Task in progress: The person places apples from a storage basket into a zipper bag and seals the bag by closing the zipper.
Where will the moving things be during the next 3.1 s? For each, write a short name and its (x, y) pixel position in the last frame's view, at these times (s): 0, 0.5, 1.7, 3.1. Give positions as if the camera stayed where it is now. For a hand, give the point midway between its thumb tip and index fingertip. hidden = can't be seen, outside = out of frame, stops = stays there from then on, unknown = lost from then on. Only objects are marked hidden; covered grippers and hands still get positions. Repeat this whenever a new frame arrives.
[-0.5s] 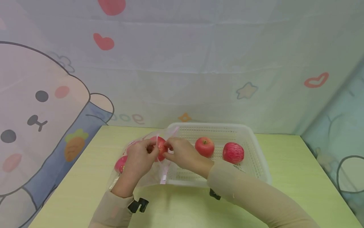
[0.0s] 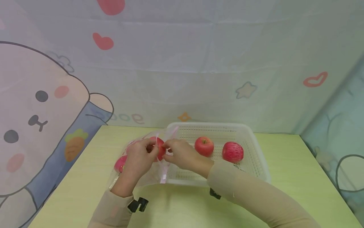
orange-red apple: (158, 148) (153, 165) hidden hidden
right hand: (163, 151) (166, 150) (174, 153) (189, 153)

